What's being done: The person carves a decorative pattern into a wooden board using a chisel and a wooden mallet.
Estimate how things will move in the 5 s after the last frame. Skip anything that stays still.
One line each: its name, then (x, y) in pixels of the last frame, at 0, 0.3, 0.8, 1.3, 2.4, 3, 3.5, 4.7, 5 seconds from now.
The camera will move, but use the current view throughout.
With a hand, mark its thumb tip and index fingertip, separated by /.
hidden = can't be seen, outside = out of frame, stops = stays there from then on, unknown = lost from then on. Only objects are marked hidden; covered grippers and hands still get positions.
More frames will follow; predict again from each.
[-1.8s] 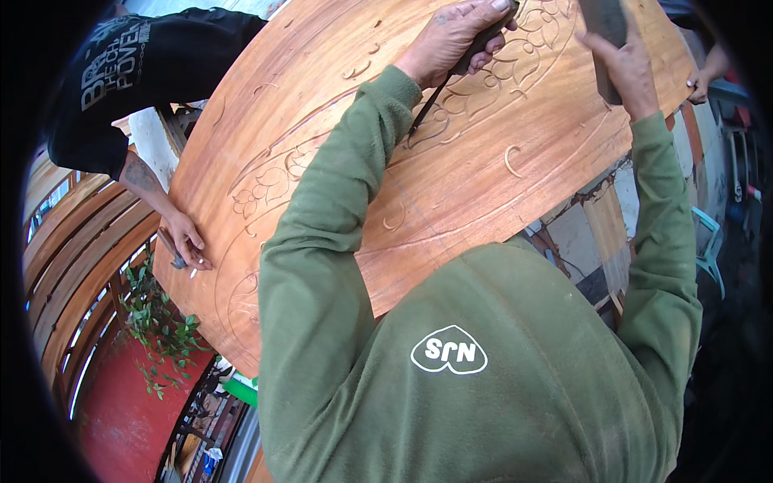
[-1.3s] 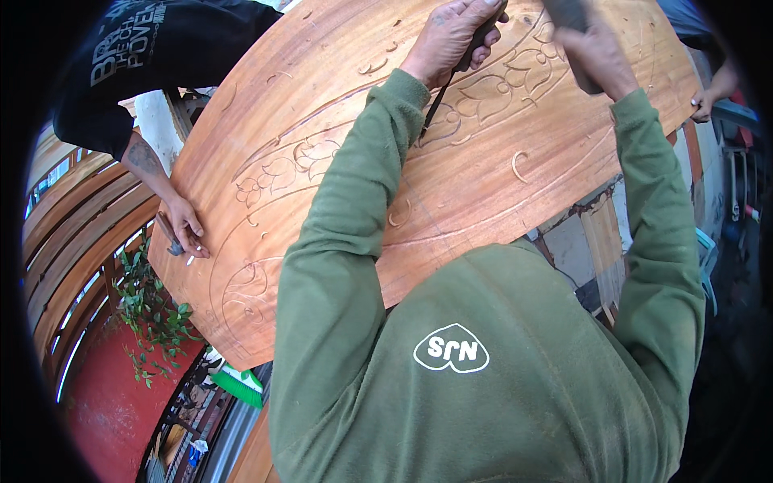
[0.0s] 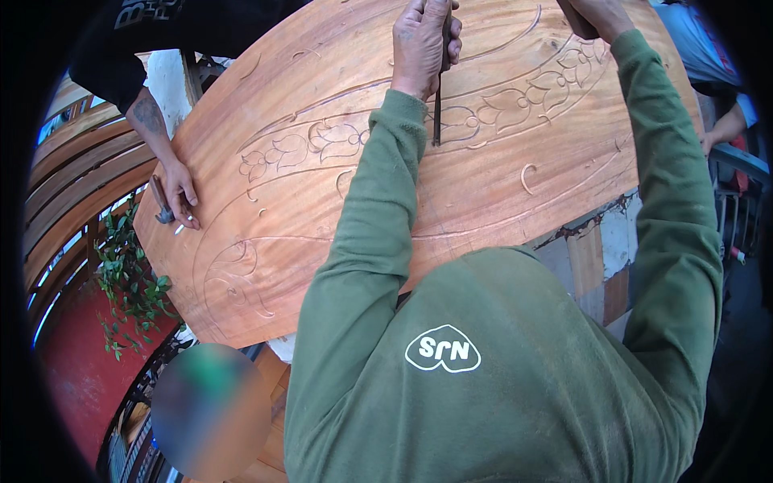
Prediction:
wood-handled carving chisel: (443, 63) (430, 62) (421, 67) (410, 90) (454, 47) (461, 50) (497, 56) (529, 83) (536, 92)
dark wooden block mallet: (577, 14) (568, 8) outside (578, 116) (569, 36) (589, 40) (603, 43) (610, 65) (642, 74)
left hand: outside/(457, 7) outside/(433, 7) outside/(416, 9) (367, 40)/(389, 34) outside outside/(458, 0) (539, 13)/(527, 15) (581, 68)/(566, 63) (586, 73)/(570, 56)
right hand: outside outside outside (561, 158)/(585, 115) outside outside (588, 3)/outside (608, 106)/(615, 52) (623, 92)/(644, 61)

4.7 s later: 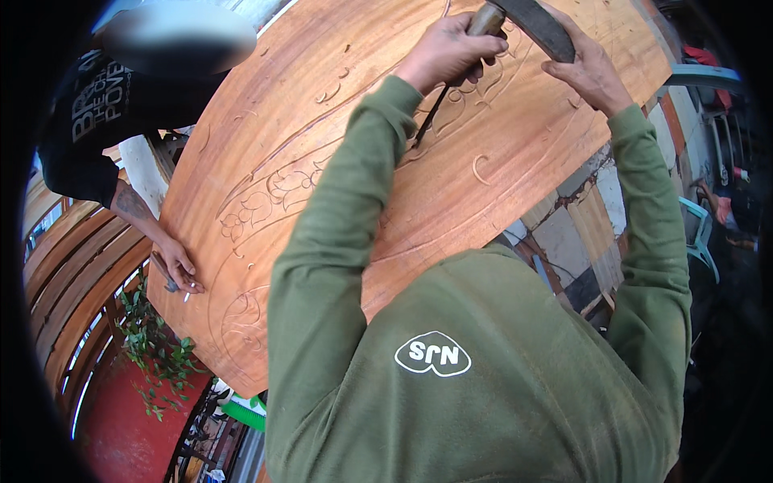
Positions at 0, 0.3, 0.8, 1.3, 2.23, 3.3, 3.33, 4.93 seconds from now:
wood-handled carving chisel: (454, 75) (464, 81) (469, 86) (478, 103) (481, 122) (476, 141) (475, 141) (447, 110)
dark wooden block mallet: (537, 24) (576, 21) (624, 40) (572, 71) (641, 110) (597, 137) (611, 137) (597, 51)
left hand: (502, 39)/(488, 39) (511, 43)/(486, 32) (522, 50)/(501, 37) (536, 75)/(517, 59) (548, 114)/(534, 94) (548, 142)/(536, 124) (547, 141)/(536, 124) (510, 81)/(490, 54)
right hand: (548, 69)/(539, 8) (561, 48)/(574, 6) (587, 58)/(602, 36) (569, 113)/(588, 60) (599, 129)/(628, 107) (571, 171)/(605, 137) (575, 168)/(608, 137) (551, 92)/(579, 49)

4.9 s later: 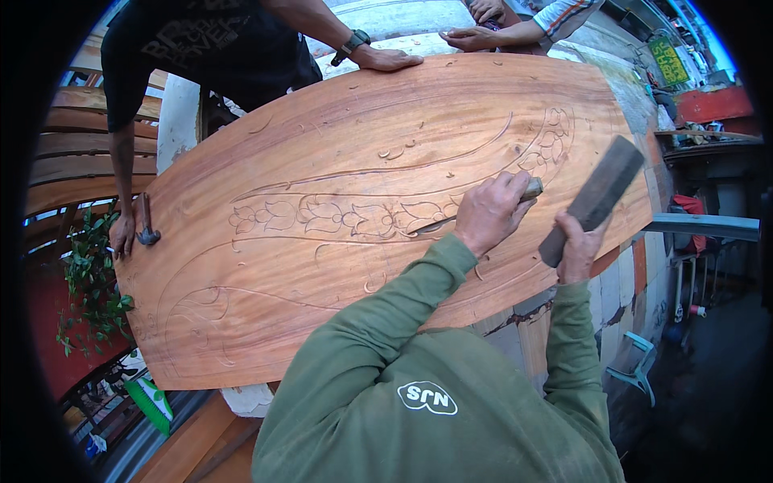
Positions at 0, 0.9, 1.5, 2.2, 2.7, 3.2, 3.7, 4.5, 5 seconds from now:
wood-handled carving chisel: (476, 210) (465, 289) (484, 282) (486, 229) (486, 226) (485, 228) (482, 235) (478, 243) (469, 242)
dark wooden block mallet: (595, 197) (569, 220) (554, 274) (566, 267) (603, 247) (576, 254) (585, 302) (547, 288) (541, 296)
left hand: (528, 205)/(524, 181) (529, 299)/(535, 266) (525, 318)/(528, 298) (541, 246)/(528, 229) (533, 237)/(525, 224) (537, 241)/(526, 228) (529, 254)/(523, 243) (526, 270)/(516, 255) (515, 275)/(511, 259)
right hand: (551, 221)/(582, 193) (536, 250)/(559, 233) (529, 296)/(551, 276) (542, 286)/(560, 268) (573, 280)/(597, 251) (536, 283)/(558, 264) (538, 295)/(566, 286) (519, 309)/(554, 298) (502, 317)/(543, 304)

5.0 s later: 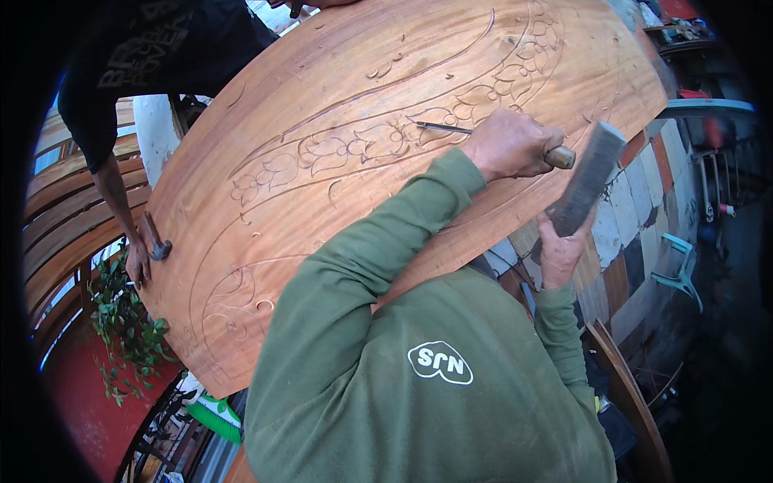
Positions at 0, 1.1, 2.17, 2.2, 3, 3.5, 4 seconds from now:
wood-handled carving chisel: (493, 139) (480, 155) (460, 166) (458, 166) (432, 165) (441, 196) (502, 172)
dark wooden block mallet: (585, 185) (616, 242) (588, 308) (591, 319) (461, 249) (535, 251) (593, 253)
left hand: (552, 165)/(543, 148) (541, 184)/(528, 176) (503, 206)/(502, 198) (502, 207)/(501, 198) (467, 216)/(460, 209) (501, 228)/(486, 222) (542, 225)/(540, 212)
right hand: (549, 215)/(589, 195) (552, 233)/(583, 220) (528, 246)/(555, 236) (525, 248)/(554, 239) (501, 230)/(521, 233) (535, 246)/(574, 234) (552, 266)/(591, 255)

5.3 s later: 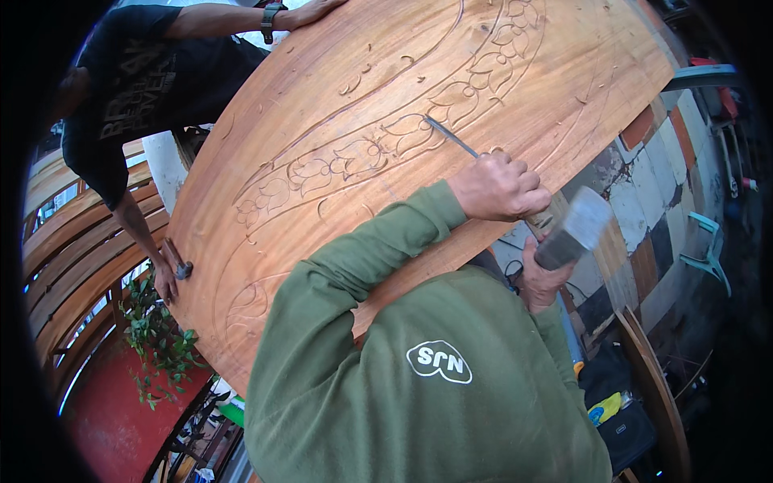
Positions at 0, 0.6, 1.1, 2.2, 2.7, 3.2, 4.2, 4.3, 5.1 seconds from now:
wood-handled carving chisel: (489, 167) (493, 153) (492, 136) (493, 119) (486, 105) (481, 97) (462, 80) (462, 80) (456, 82)
dark wooden block mallet: (571, 232) (576, 197) (584, 172) (627, 169) (591, 117) (641, 108) (565, 57) (603, 42) (620, 48)
left hand: (534, 198)/(524, 195) (542, 179)/(534, 175) (554, 167)/(542, 147) (563, 149)/(550, 121) (559, 119)/(541, 97) (553, 100)/(535, 80) (530, 60)/(506, 44) (531, 60)/(507, 44) (529, 64)/(500, 50)
right hand: (531, 243)/(557, 233) (537, 228)/(560, 217) (539, 212)/(579, 185) (584, 180)/(606, 161) (573, 161)/(589, 133) (602, 132)/(617, 117) (568, 99)/(574, 73) (580, 80)/(585, 70) (585, 77)/(595, 61)

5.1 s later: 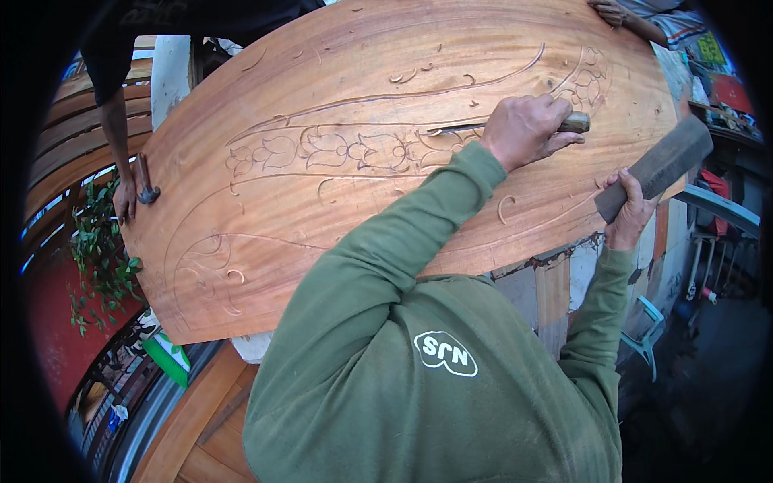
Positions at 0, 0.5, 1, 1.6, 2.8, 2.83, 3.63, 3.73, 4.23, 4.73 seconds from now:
wood-handled carving chisel: (507, 124) (500, 141) (495, 145) (454, 251) (508, 151) (508, 151) (510, 166) (511, 172) (510, 166) (511, 161)
dark wooden block mallet: (657, 167) (590, 169) (617, 193) (568, 192) (554, 309) (554, 310) (584, 315) (598, 318) (577, 235) (586, 230)
left hand: (579, 144)/(561, 119) (568, 175)/(555, 148) (555, 180)/(549, 152) (509, 283)/(511, 249) (575, 158)/(569, 166) (574, 158)/(569, 166) (573, 180)/(554, 196) (572, 190)/(552, 204) (566, 182)/(552, 193) (570, 174)/(554, 182)
right hand: (615, 174)/(629, 163) (568, 204)/(602, 175) (559, 216)/(591, 195) (535, 226)/(546, 209) (519, 317)/(533, 307) (518, 318)/(532, 309) (547, 317)/(577, 316) (564, 309)/(595, 310) (547, 238)/(585, 225) (576, 216)/(609, 214)

